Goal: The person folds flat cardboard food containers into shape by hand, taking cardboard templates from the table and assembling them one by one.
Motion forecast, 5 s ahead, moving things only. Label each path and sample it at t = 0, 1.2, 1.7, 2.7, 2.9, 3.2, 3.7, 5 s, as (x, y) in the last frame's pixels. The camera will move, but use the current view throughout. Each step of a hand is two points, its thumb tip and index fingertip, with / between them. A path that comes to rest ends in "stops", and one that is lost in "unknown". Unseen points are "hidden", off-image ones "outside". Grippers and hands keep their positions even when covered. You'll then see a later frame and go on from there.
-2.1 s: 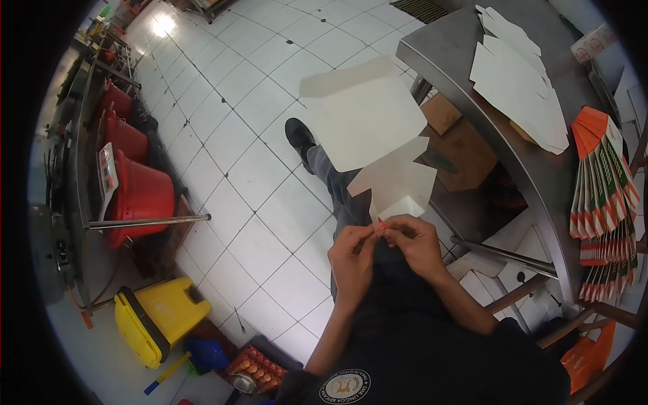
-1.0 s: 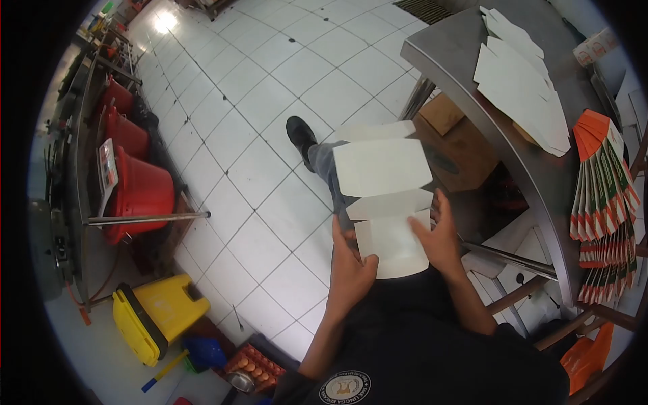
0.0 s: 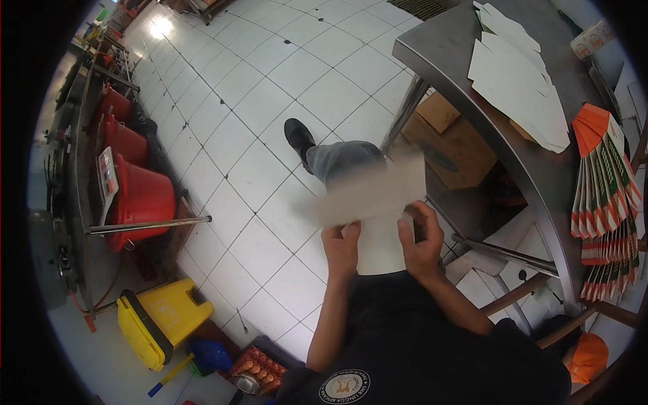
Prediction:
orange, green and white cardboard food container: (377, 208) (336, 217) (340, 219) (372, 190) (371, 197) (387, 201) (395, 206) (405, 199)
left hand: (358, 215)/(357, 210) (347, 218)/(350, 209) (357, 224)/(355, 216) (329, 223)/(310, 208) (335, 218)/(329, 201) (358, 227)/(356, 214) (361, 226)/(360, 220) (364, 224)/(356, 220)
right hand: (404, 222)/(401, 207) (376, 223)/(368, 210) (374, 219)/(376, 216) (398, 205)/(404, 203) (392, 212)/(398, 208) (383, 210)/(373, 204) (378, 220)/(365, 213) (378, 221)/(372, 210)

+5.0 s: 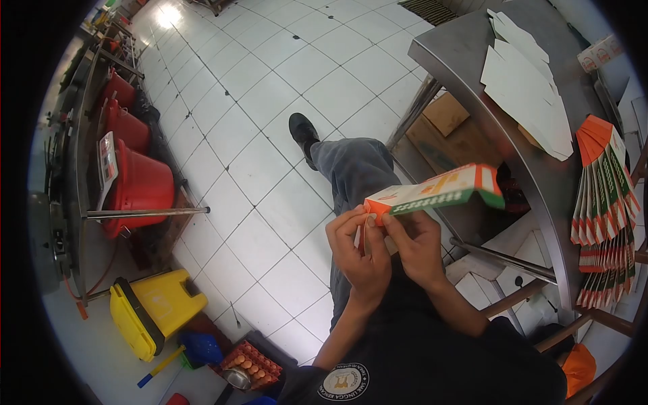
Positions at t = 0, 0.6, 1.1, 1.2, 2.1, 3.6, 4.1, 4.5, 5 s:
orange, green and white cardboard food container: (415, 195) (406, 185) (406, 185) (406, 184) (431, 208) (389, 220) (388, 214) (385, 221) (388, 239)
left hand: (374, 219)/(366, 214) (393, 222)/(390, 216) (392, 219)/(387, 213) (394, 221)/(389, 214) (377, 217)/(378, 214) (371, 220)/(358, 216) (364, 185)/(345, 167) (368, 184)/(359, 162) (363, 198)/(361, 181)
right hand: (387, 217)/(382, 205) (406, 197)/(408, 189) (404, 199)/(409, 192) (405, 197)/(410, 192) (391, 215)/(383, 207) (409, 203)/(417, 183) (400, 189)/(420, 159) (395, 187)/(396, 166) (408, 191)/(406, 175)

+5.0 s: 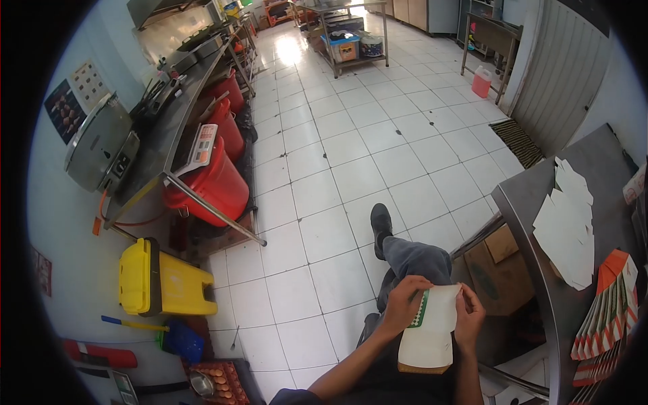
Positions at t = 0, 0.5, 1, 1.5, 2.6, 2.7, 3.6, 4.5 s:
orange, green and white cardboard food container: (430, 326) (424, 318) (419, 326) (424, 321) (408, 295) (408, 297) (430, 321) (436, 308)
left hand: (424, 291)/(429, 278) (443, 298)/(440, 286) (404, 286)/(414, 286) (426, 303)/(427, 297) (432, 301)/(431, 289) (430, 303)/(435, 291) (421, 300)/(427, 284) (422, 295)/(419, 292)
right hand: (458, 295)/(460, 283) (447, 296)/(450, 276) (431, 303)/(423, 285) (438, 299)/(437, 295) (437, 300)/(440, 289) (435, 298)/(437, 287) (438, 296)/(440, 291) (427, 297)/(427, 294)

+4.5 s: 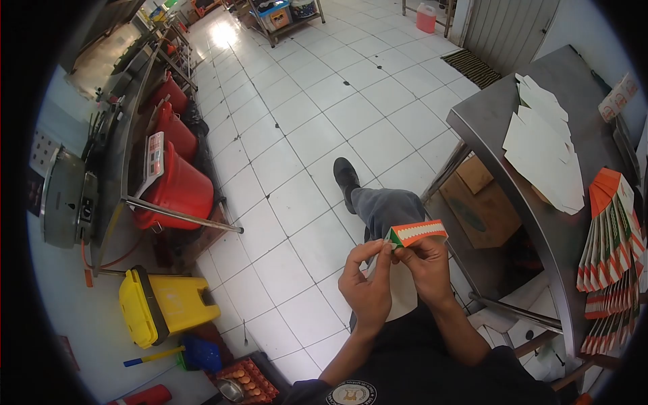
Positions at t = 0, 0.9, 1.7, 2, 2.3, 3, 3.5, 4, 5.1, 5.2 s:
orange, green and white cardboard food container: (407, 261) (416, 248) (404, 270) (414, 292) (410, 308) (400, 293) (426, 354) (639, 142) (611, 210) (622, 200)
left hand: (386, 249)/(381, 246) (395, 258)/(382, 253) (385, 253)/(373, 257) (377, 254)/(370, 263) (369, 244)/(373, 256) (392, 290)/(388, 290) (407, 356)/(419, 328) (427, 315)/(431, 302) (421, 305)/(422, 293) (420, 304)/(420, 292)
right hand: (394, 250)/(394, 247) (398, 262)/(391, 256) (411, 254)/(406, 245) (441, 235)/(417, 232) (418, 259)/(409, 267) (408, 258)/(400, 268) (419, 354)/(399, 354) (633, 174)/(643, 166) (600, 216)/(619, 201) (603, 204)/(622, 187)

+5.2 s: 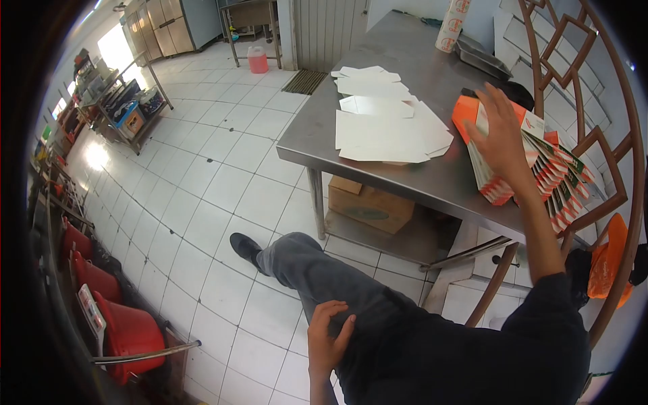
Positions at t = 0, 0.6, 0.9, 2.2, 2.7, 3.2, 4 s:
orange, green and white cardboard food container: (380, 116) (268, 258) (301, 257) (310, 256) (295, 250) (290, 250) (289, 249)
left hand: (352, 318)/(344, 308) (285, 303)/(275, 292) (291, 294)/(288, 293) (356, 292)/(335, 277) (337, 275)/(332, 272) (338, 278)/(336, 272) (337, 282)/(331, 276)
right hand: (464, 124)/(476, 95) (337, 300)/(318, 292) (338, 279)/(347, 260) (354, 286)/(350, 278) (344, 263)/(344, 266) (340, 265)/(341, 264) (342, 278)/(340, 276)

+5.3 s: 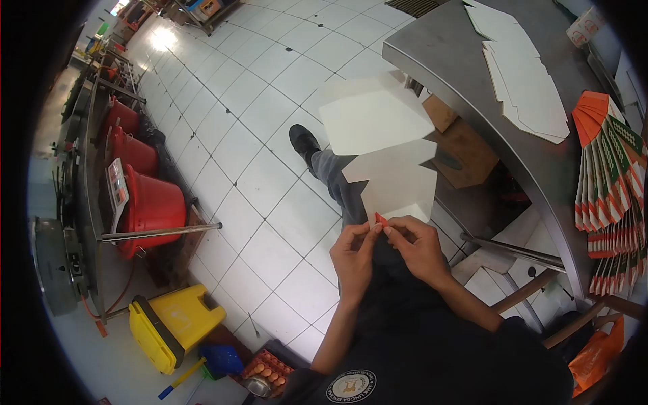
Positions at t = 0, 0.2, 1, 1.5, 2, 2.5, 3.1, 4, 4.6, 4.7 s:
orange, green and white cardboard food container: (387, 157) (378, 155) (389, 156) (362, 161) (374, 194) (374, 183) (371, 240) (344, 228) (321, 241) (324, 225)
left hand: (377, 229)/(376, 226) (378, 232)/(376, 228) (378, 229)/(374, 224) (381, 230)/(374, 230) (363, 240)/(341, 206) (365, 211)/(364, 187) (358, 218)/(351, 212) (345, 230)/(352, 218) (353, 230)/(354, 222) (351, 226)/(355, 218)
right hand: (386, 232)/(385, 225) (387, 232)/(386, 227) (385, 230)/(377, 222) (390, 226)/(389, 224) (411, 203)/(416, 182) (406, 205)/(398, 189) (386, 230)/(395, 204) (377, 230)/(372, 218) (367, 252)/(364, 231) (367, 253)/(364, 226)

